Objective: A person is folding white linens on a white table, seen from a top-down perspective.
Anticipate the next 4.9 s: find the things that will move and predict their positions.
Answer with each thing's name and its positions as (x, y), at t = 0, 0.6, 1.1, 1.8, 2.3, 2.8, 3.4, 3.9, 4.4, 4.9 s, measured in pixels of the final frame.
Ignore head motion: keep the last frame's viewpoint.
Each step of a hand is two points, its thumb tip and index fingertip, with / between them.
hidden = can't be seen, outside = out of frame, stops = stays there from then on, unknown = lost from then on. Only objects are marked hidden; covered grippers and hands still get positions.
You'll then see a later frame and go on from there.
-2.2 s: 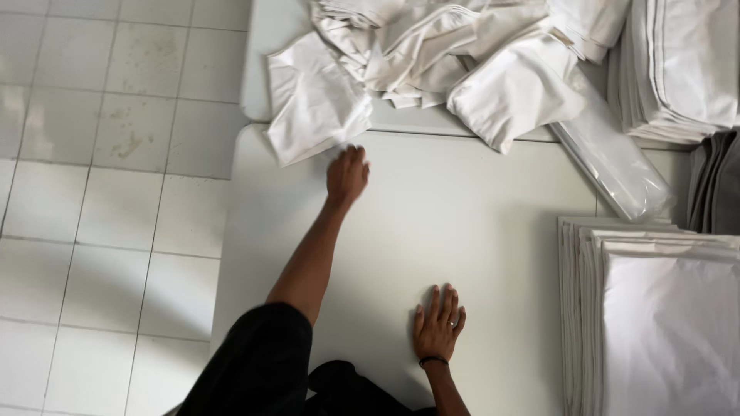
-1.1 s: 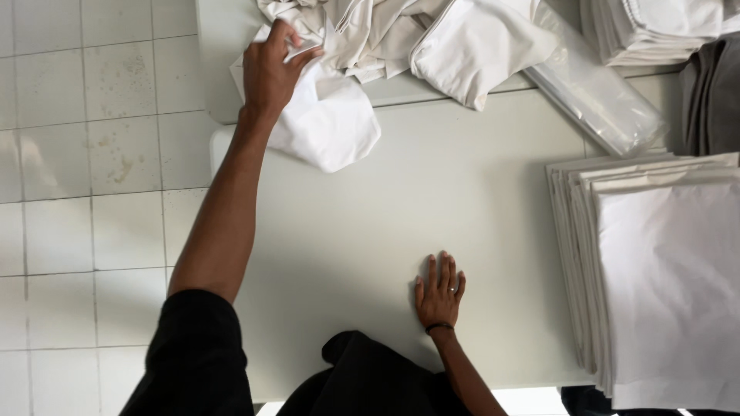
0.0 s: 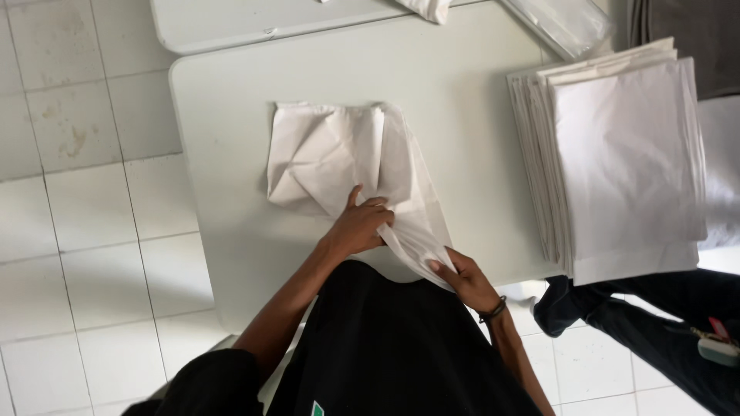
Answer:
white pillowcase: (361, 171) (379, 212) (406, 229) (379, 51) (367, 143) (383, 138) (383, 141) (386, 143) (389, 144) (383, 183)
left hand: (380, 235)/(392, 224) (402, 229)/(411, 191) (429, 136)/(431, 130) (140, 39)/(148, 53) (274, 227)/(289, 209) (365, 229)/(373, 207) (396, 224)/(399, 221) (433, 256)/(429, 228) (365, 184)/(368, 189) (371, 267)/(370, 253)
right hand: (430, 262)/(420, 257) (374, 318)/(366, 297) (369, 353)/(361, 328) (522, 169)/(521, 169) (486, 213)/(494, 201) (435, 235)/(450, 212) (402, 243)/(405, 245) (436, 248)/(438, 247) (503, 237)/(507, 227) (552, 227)/(554, 223)

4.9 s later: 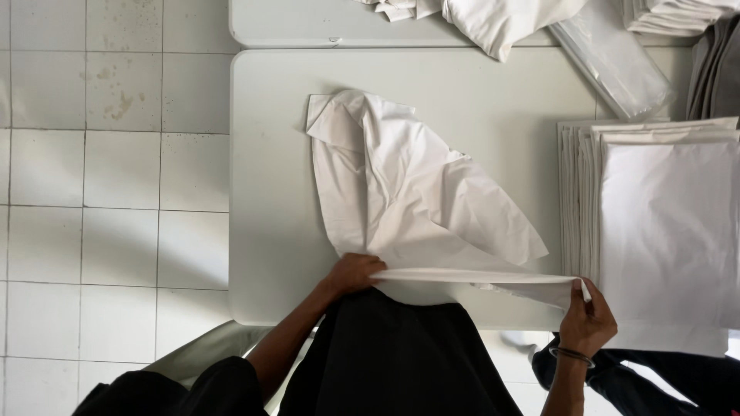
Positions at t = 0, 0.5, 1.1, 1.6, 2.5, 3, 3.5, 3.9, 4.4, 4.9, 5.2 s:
white pillowcase: (414, 202) (413, 185) (410, 184) (432, 184) (440, 187) (442, 187) (441, 186) (439, 193) (434, 191) stops
left hand: (384, 282)/(385, 267) (304, 195)/(319, 182) (291, 179)/(294, 160) (391, 235)/(406, 235) (403, 222)/(400, 197) (410, 220)/(416, 218) (407, 218)/(406, 218) (376, 220)/(381, 204) (389, 222)/(379, 224) (373, 221)/(369, 224) (387, 223)/(384, 224)
right hand: (577, 283)/(581, 279) (622, 292)/(614, 290) (599, 268)/(593, 267) (426, 220)/(437, 199) (418, 223)/(425, 211) (414, 226)/(429, 216) (417, 229)/(414, 213) (405, 227)/(399, 214) (417, 213)/(419, 198) (476, 194)/(474, 188) (458, 198)/(463, 179)

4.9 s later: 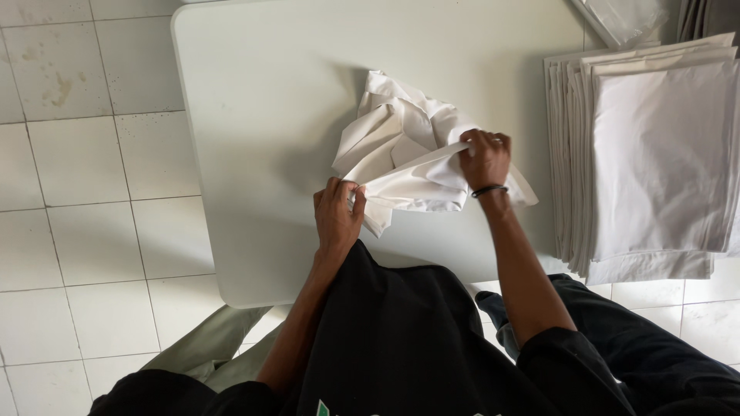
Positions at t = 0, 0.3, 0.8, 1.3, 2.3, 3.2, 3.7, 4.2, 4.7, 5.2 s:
white pillowcase: (416, 150) (417, 149) (421, 146) (422, 143) (432, 147) (409, 134) (394, 113) (399, 131) (437, 121) (442, 128)
left hand: (362, 188)/(357, 192) (377, 189)/(373, 190) (375, 189)/(360, 172) (387, 189)/(389, 183) (361, 140)/(368, 126) (257, 146)/(251, 138) (240, 122)/(224, 111) (249, 158)/(241, 151) (403, 188)/(405, 181) (418, 189)/(407, 171)
right hand: (466, 146)/(463, 140) (448, 153)/(452, 132) (390, 185)/(386, 180) (394, 186)/(402, 170) (457, 194)/(455, 188) (496, 174)/(500, 167) (535, 125)/(528, 119) (527, 137)/(518, 140) (398, 200)/(404, 182) (447, 186)/(445, 180)

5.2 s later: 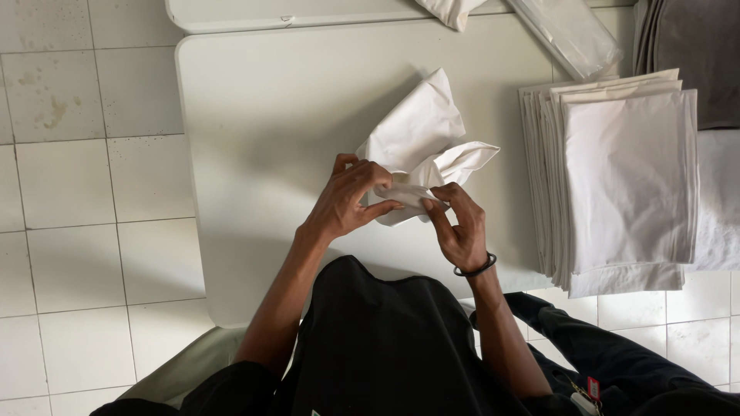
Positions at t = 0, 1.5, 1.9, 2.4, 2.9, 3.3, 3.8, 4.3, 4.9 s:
white pillowcase: (422, 148) (480, 200) (472, 190) (418, 172) (402, 199) (414, 205) (403, 206) (393, 196) (426, 223)
left hand: (401, 204)/(391, 186) (395, 193)/(378, 157) (301, 166)/(308, 155) (276, 213)/(261, 227) (338, 173)/(314, 161) (334, 164)/(331, 159) (312, 233)/(305, 236) (472, 240)/(499, 226) (350, 229)/(373, 205)
right hand: (427, 201)/(426, 196) (627, 226)/(632, 220) (659, 203)/(658, 209) (600, 181)/(600, 190) (521, 195)/(518, 191) (550, 208)/(548, 201) (546, 205)/(544, 200) (489, 247)/(484, 242) (548, 253)/(544, 251)

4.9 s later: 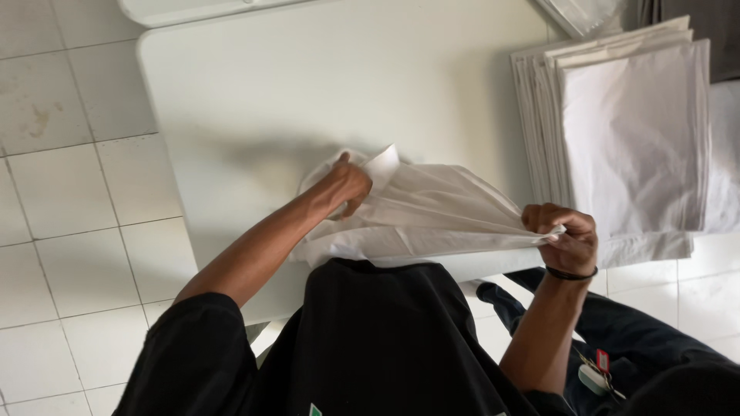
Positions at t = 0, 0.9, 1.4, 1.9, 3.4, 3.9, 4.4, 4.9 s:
white pillowcase: (416, 210) (415, 198) (411, 203) (415, 203) (368, 196) (365, 202) (360, 190) (350, 188)
left hand: (340, 222)/(363, 193) (323, 205)/(334, 203) (320, 233)/(325, 232) (336, 248)/(327, 243) (211, 165)/(205, 166) (199, 173)/(190, 176) (176, 171)/(162, 178) (184, 158)/(174, 162)
right hand: (544, 235)/(540, 233) (541, 181)/(543, 180) (533, 180)/(535, 180) (537, 187)/(538, 185) (566, 164)/(575, 155) (556, 159)/(553, 154) (563, 153)/(565, 148) (531, 134)/(530, 134)

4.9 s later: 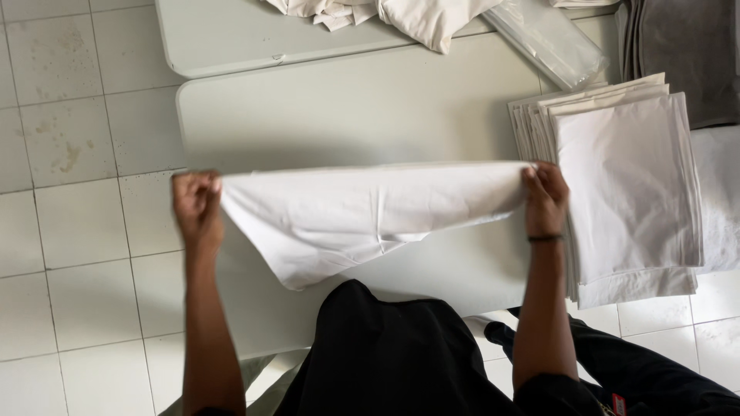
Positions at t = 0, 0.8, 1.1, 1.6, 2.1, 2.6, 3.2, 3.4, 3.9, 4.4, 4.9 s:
white pillowcase: (364, 213) (370, 171) (372, 145) (369, 155) (367, 153) (370, 155) (369, 156) (369, 152) (370, 161) (371, 166) (373, 173)
left hand: (217, 180)/(207, 184) (258, 111)/(257, 110) (269, 102)/(246, 92) (299, 239)/(288, 244) (275, 241)/(280, 236) (288, 221)/(270, 216) (296, 239)/(276, 246) (302, 234)/(299, 247) (269, 242)/(263, 236) (277, 264)/(276, 268) (276, 260)/(279, 265)
right hand: (532, 168)/(531, 169) (475, 100)/(475, 102) (468, 92)/(494, 70) (463, 156)/(470, 163) (455, 186)/(461, 169) (457, 196)/(459, 198) (430, 227)/(435, 226) (423, 227)/(426, 223) (496, 213)/(492, 224) (492, 224)/(494, 239) (484, 241)/(488, 254)

